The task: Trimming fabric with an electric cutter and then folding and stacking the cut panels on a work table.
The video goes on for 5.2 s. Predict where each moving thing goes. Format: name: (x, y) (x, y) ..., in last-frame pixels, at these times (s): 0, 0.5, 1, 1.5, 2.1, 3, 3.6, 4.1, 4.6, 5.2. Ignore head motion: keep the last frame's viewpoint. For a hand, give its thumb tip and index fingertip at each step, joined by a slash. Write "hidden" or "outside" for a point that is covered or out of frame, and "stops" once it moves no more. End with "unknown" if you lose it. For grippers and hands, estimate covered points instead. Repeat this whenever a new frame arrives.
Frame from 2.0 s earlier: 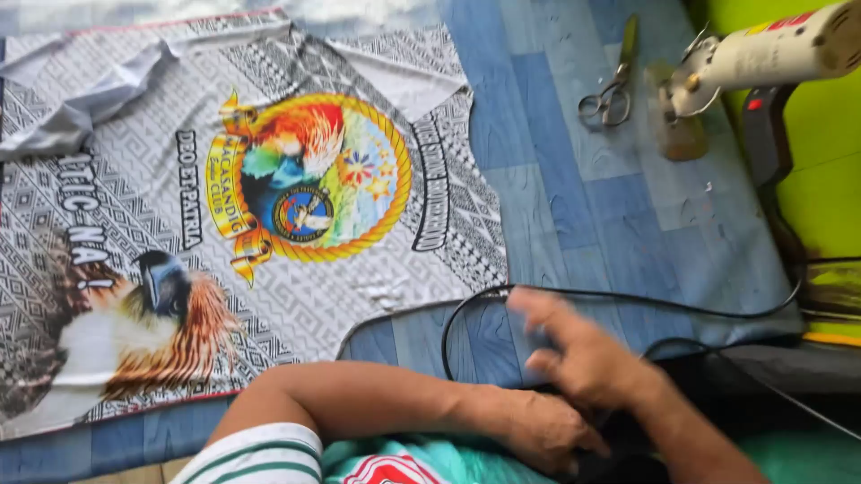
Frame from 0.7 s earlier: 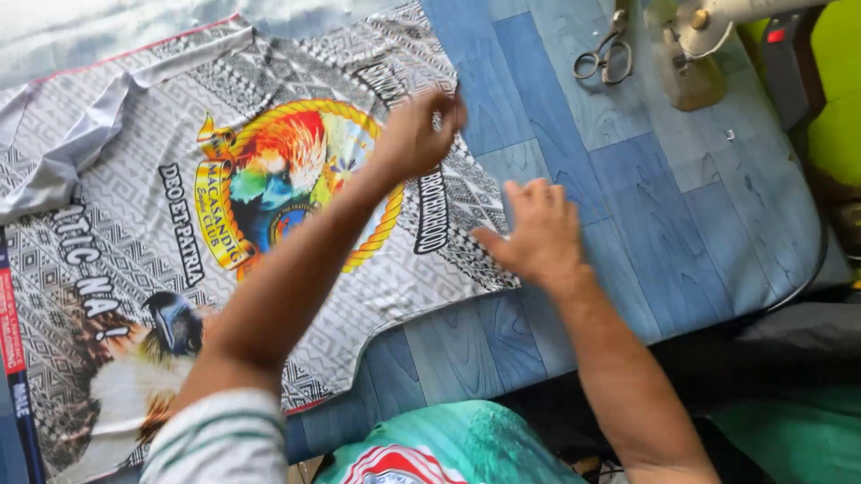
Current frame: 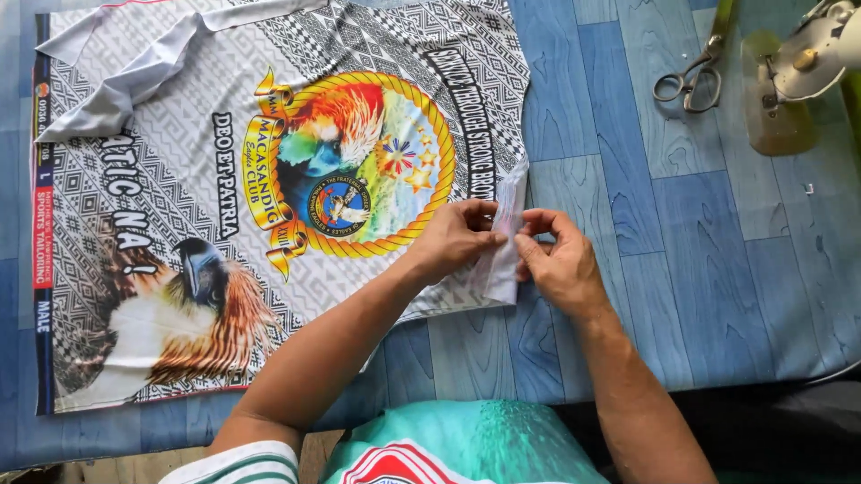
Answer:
eagle-print shirt panel stack: (276, 195) (283, 177) (284, 182) (281, 185) (277, 188) stops
left hand: (519, 240)/(511, 214) (510, 231)/(503, 211) (511, 233)/(504, 209) (509, 235)/(503, 215) (504, 232)/(498, 213) stops
right hand: (521, 236)/(526, 217) (507, 230)/(518, 238) (517, 229)/(520, 242) (498, 245)/(520, 235) (562, 259)/(569, 265) (556, 262)/(564, 264) (532, 257)/(541, 255) (490, 245)/(511, 245) (540, 247)/(554, 242) (503, 243)/(510, 248)

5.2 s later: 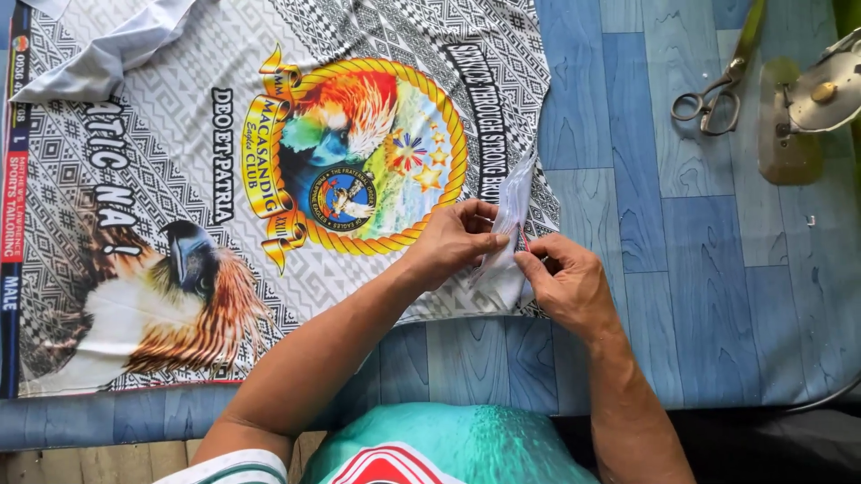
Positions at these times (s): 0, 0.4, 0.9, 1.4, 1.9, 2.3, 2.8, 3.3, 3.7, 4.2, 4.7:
eagle-print shirt panel stack: (276, 181) (275, 181) (274, 179) (276, 181) (274, 180) (277, 183) (275, 184) (277, 189) (271, 189) (267, 187) (261, 196)
left hand: (514, 241)/(505, 220) (514, 243)/(505, 221) (511, 244)/(502, 224) (510, 240)/(501, 219) (507, 239)/(499, 221) (507, 237)/(501, 220) (508, 237)/(501, 219) (506, 239)/(498, 221) (504, 235)/(496, 216) (504, 230)/(496, 217) (402, 177)/(431, 148)
right hand: (512, 253)/(518, 260) (492, 261)/(519, 255) (497, 263)/(517, 260) (551, 267)/(561, 265) (497, 252)/(512, 258) (554, 258)/(560, 257) (507, 250)/(518, 258) (496, 252)/(512, 258) (543, 253)/(548, 264) (542, 251)/(544, 263) (487, 282)/(495, 251)

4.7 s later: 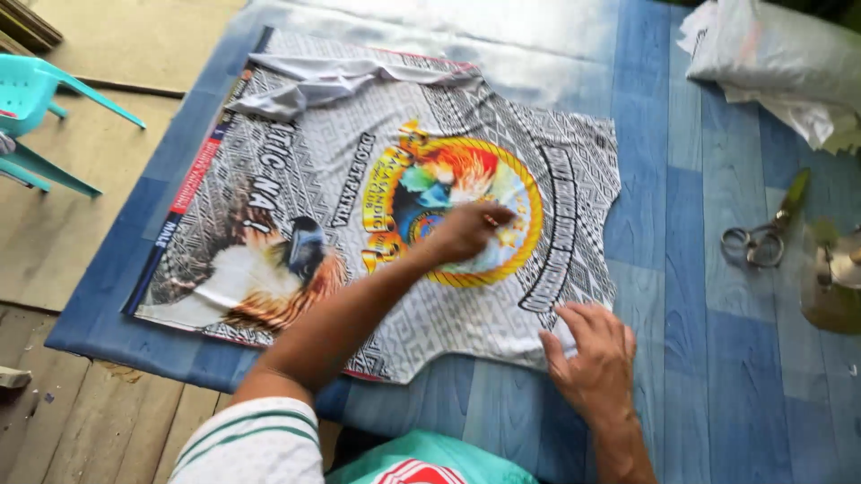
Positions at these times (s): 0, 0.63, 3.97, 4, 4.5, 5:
eagle-print shirt panel stack: (383, 215) (403, 226) hidden hidden (341, 281) (341, 281)
folded white fabric panels: hidden hidden outside outside outside (478, 387)
left hand: (486, 234)/(516, 218) (356, 75)/(360, 53) outside outside outside outside
right hand: (543, 335)/(556, 310) (580, 328)/(612, 311) outside outside unknown

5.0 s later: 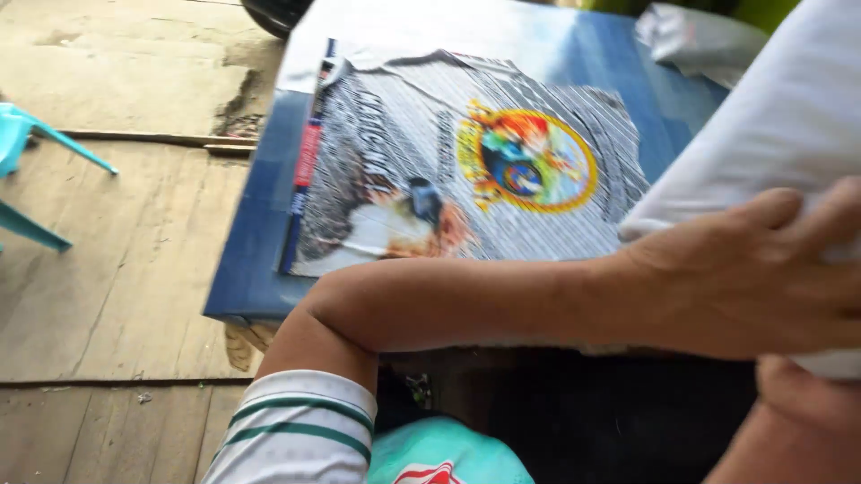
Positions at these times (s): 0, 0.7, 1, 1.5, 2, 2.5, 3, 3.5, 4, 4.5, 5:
folded white fabric panels: (767, 155) (513, 156) (471, 144) (459, 152) (491, 139) (486, 170) (504, 64) (477, 108) (474, 151) (484, 151) (483, 152)
left hand: (835, 287)/(848, 313) (515, 197)/(516, 187) (372, 93)/(377, 105) (387, 124)/(372, 134) (370, 108)/(369, 106) (341, 145)/(339, 148) outside (316, 97)/(311, 97) (329, 54)/(341, 55) (370, 42)/(359, 35) (359, 48)/(363, 50)
right hand: (818, 232)/(841, 225) (581, 206)/(539, 201) (532, 203)/(530, 208) (490, 146)/(518, 145) (640, 162)/(644, 161) (663, 215)/(666, 214) (729, 50)/(735, 36) (628, 103)/(640, 94) (618, 117)/(625, 111) stops

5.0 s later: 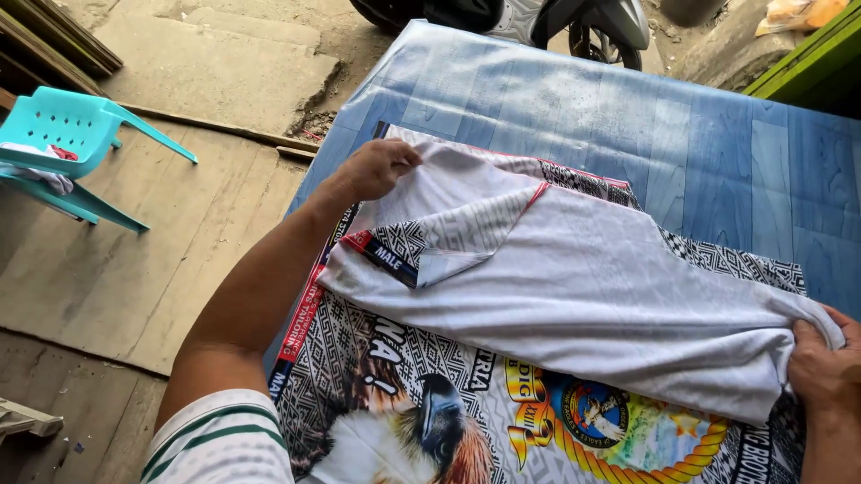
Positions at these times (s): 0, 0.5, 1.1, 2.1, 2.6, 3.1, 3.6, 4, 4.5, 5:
folded white fabric panels: (565, 282) (567, 278) (569, 288) (580, 288) (570, 266) (563, 251) (562, 245) (548, 251) (559, 257) (538, 270)
left hand: (417, 165)/(424, 163) (435, 193)/(439, 187) (416, 152)/(428, 142) (440, 205)/(438, 191) (412, 156)/(416, 153) (394, 132)/(398, 124) (379, 152)/(384, 108) (548, 306)/(573, 263) (608, 340)/(640, 342) (765, 290)/(728, 286)
right hand: (801, 317)/(818, 306) (798, 315)/(821, 306) (803, 311)/(823, 303) (810, 315)/(829, 307) (807, 265)/(814, 250) (787, 278)/(800, 268) (805, 286)/(825, 270) (826, 269)/(834, 238) (836, 276)/(835, 251) (801, 285)/(810, 259)

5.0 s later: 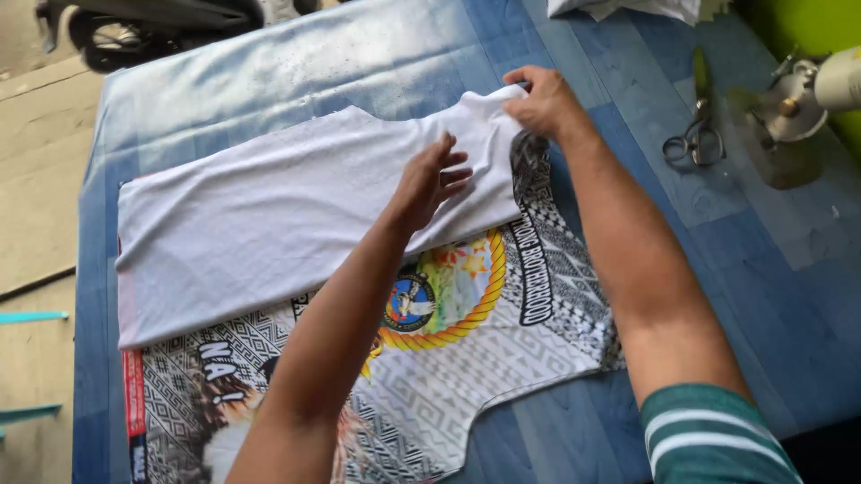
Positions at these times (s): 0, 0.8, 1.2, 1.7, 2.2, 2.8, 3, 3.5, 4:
folded white fabric panels: (323, 222) (334, 204) (317, 203) (309, 206) (310, 202) (306, 203) (309, 202) (305, 203) (299, 200)
left hand: (447, 133)/(453, 142) (471, 148)/(461, 149) (479, 148)/(458, 142) (482, 153)/(461, 142) (479, 146)/(456, 139) (481, 140)/(459, 134) (484, 147)/(459, 135) (479, 145)/(461, 140) (475, 145)/(459, 138)
right hand: (503, 108)/(502, 84) (474, 171)/(487, 160) (473, 163)/(476, 158) (511, 145)/(503, 133) (494, 152)/(503, 141) (486, 160)/(486, 157) (515, 145)/(511, 148) (525, 125)/(508, 115) (526, 141)/(529, 135)

